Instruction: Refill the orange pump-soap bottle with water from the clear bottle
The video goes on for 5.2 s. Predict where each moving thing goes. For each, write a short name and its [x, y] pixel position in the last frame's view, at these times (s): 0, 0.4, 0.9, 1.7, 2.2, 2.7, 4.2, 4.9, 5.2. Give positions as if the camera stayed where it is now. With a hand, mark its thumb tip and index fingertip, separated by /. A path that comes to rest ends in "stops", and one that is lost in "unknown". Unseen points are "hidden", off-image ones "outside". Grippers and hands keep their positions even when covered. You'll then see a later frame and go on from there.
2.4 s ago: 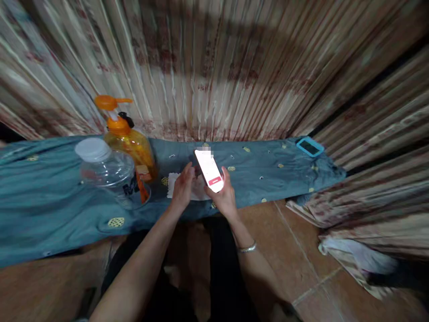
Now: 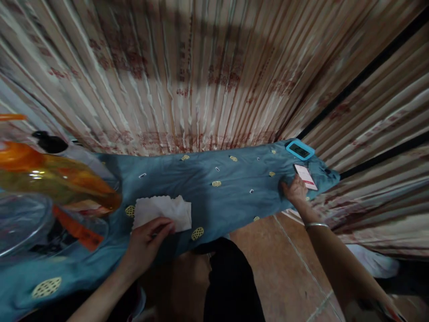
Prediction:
large clear water bottle: [44, 228] [44, 228] [44, 228] [44, 228] [44, 228] [44, 228] [81, 222] stops
white bottle cap: outside outside outside outside outside outside [61, 191] hidden hidden
white tissue: [163, 213] [163, 213] [163, 213] [168, 214] [142, 239] stops
left hand: [172, 224]/[174, 229] [158, 230]/[157, 248] [161, 256]/[166, 227] [155, 229]/[162, 225] [126, 257]/[90, 233] [82, 228]/outside [102, 231]/[55, 213] [104, 230]/[59, 215] [105, 230]/[60, 216]
right hand: [282, 183]/[296, 175] [206, 188]/[214, 171] [172, 204]/[181, 185] [189, 202]/[187, 198] [187, 199]/[190, 184] [186, 201]/[189, 187] [119, 222]/[121, 203] outside/[13, 204] outside/[22, 205]

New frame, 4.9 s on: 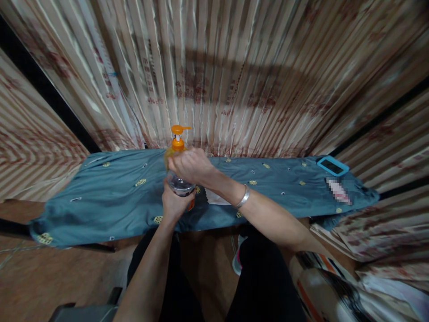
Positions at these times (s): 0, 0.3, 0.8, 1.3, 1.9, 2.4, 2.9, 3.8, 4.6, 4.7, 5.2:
white bottle cap: hidden hidden hidden [179, 162] [180, 163] [178, 165] hidden hidden [179, 165] [179, 158] [237, 188]
left hand: [194, 190]/[174, 177] [195, 190]/[174, 178] [195, 190]/[174, 177] [194, 190]/[175, 177] [195, 190]/[175, 177] [195, 190]/[173, 175] [194, 191]/[175, 177] [194, 191]/[174, 176] [194, 190]/[174, 176] [194, 190]/[174, 176] [195, 193]/[165, 172]
right hand: [171, 160]/[174, 164] [170, 160]/[178, 164] [162, 165]/[184, 164] [166, 166]/[183, 160] [173, 168]/[179, 158] [177, 170]/[179, 160] unknown

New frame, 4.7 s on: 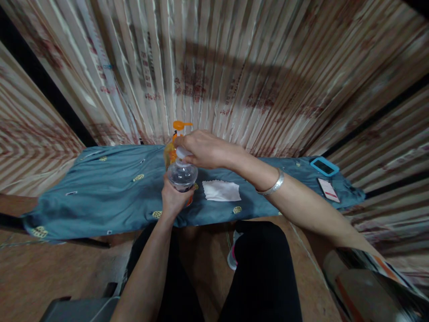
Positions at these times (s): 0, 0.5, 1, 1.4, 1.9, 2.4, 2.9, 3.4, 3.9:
white bottle cap: [181, 153] [235, 185] [249, 183] [245, 187] [247, 187] [247, 186] [247, 185] [246, 184] hidden
orange soap bottle: [170, 155] [170, 155] [170, 155] [170, 155] [170, 155] [170, 155] [181, 154] [229, 163] [223, 172]
orange pump head with tube: [179, 129] [179, 129] [179, 129] [179, 129] [179, 129] [179, 129] [183, 132] [246, 129] [238, 147]
left hand: [193, 186]/[173, 171] [194, 189]/[165, 167] [198, 209]/[200, 210] [225, 201]/[227, 201] [221, 198]/[224, 195] [222, 197]/[222, 202] [218, 197]/[220, 197] [218, 191]/[216, 188] [232, 190]/[209, 165]
right hand: [186, 158]/[178, 150] [230, 188]/[233, 183] [244, 183]/[247, 180] [242, 187]/[244, 183] [246, 189]/[251, 183] [204, 158]/[207, 149] [176, 145]/[179, 143] [234, 140]/[236, 141] [227, 156]/[230, 152]

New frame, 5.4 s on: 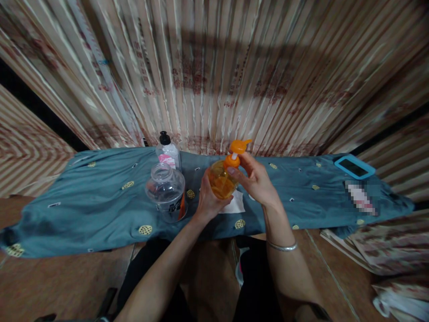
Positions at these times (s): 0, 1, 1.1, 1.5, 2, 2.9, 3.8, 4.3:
orange pump head with tube: [235, 154] [239, 156] [240, 155] [242, 156] [242, 157] [251, 157] hidden hidden
right hand: [226, 171]/[227, 154] [225, 170]/[236, 155] [227, 168]/[236, 158] [225, 169]/[236, 157] [231, 169]/[231, 160] [229, 172]/[231, 156] [292, 126]/[300, 110] [350, 108]/[360, 92]

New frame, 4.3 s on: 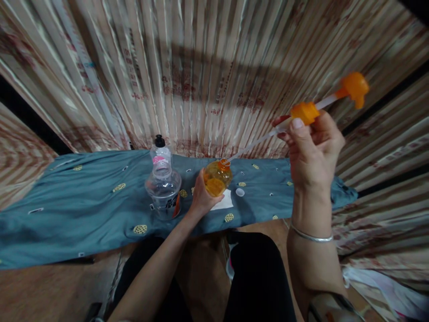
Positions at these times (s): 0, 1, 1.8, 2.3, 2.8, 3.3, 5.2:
large clear water bottle: [164, 193] [164, 193] [164, 193] [164, 193] [164, 193] [164, 193] [244, 210]
orange pump head with tube: [312, 110] [356, 153] [265, 185] [269, 191] stops
left hand: [222, 196]/[204, 168] [222, 195]/[204, 167] [223, 196]/[203, 167] [222, 196]/[199, 168] [227, 200]/[198, 172] [215, 218]/[200, 193] [260, 232]/[238, 192]
right hand: [292, 123]/[297, 114] [329, 161]/[340, 155] [265, 191]/[270, 189] [254, 190]/[259, 183] [216, 202]/[221, 185] [213, 199]/[222, 184] [259, 232]/[238, 226]

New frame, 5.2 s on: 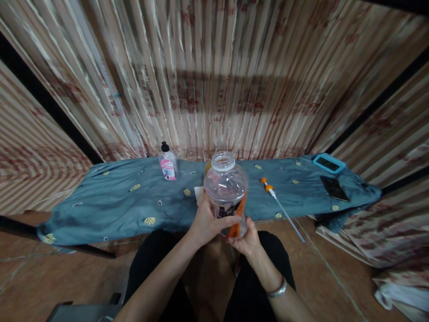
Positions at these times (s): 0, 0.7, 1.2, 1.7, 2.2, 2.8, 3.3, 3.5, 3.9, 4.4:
large clear water bottle: [227, 195] [257, 189] [240, 188] [236, 190] [238, 191] [237, 194] [242, 205] stops
orange soap bottle: [208, 169] [215, 180] [212, 176] [208, 171] [209, 173] [210, 174] stops
left hand: [237, 211]/[225, 183] [221, 186]/[211, 164] [219, 186]/[208, 173] [214, 181]/[201, 168] [213, 183]/[200, 169] [214, 185]/[202, 171] [217, 190]/[207, 175] stops
right hand: [246, 218]/[230, 215] [269, 208]/[246, 204] [256, 206]/[244, 206] [252, 207]/[242, 207] [255, 208]/[246, 208] [255, 214]/[247, 210] [262, 233]/[255, 226] [264, 238]/[258, 229] [261, 245]/[258, 225] [263, 252]/[260, 233]

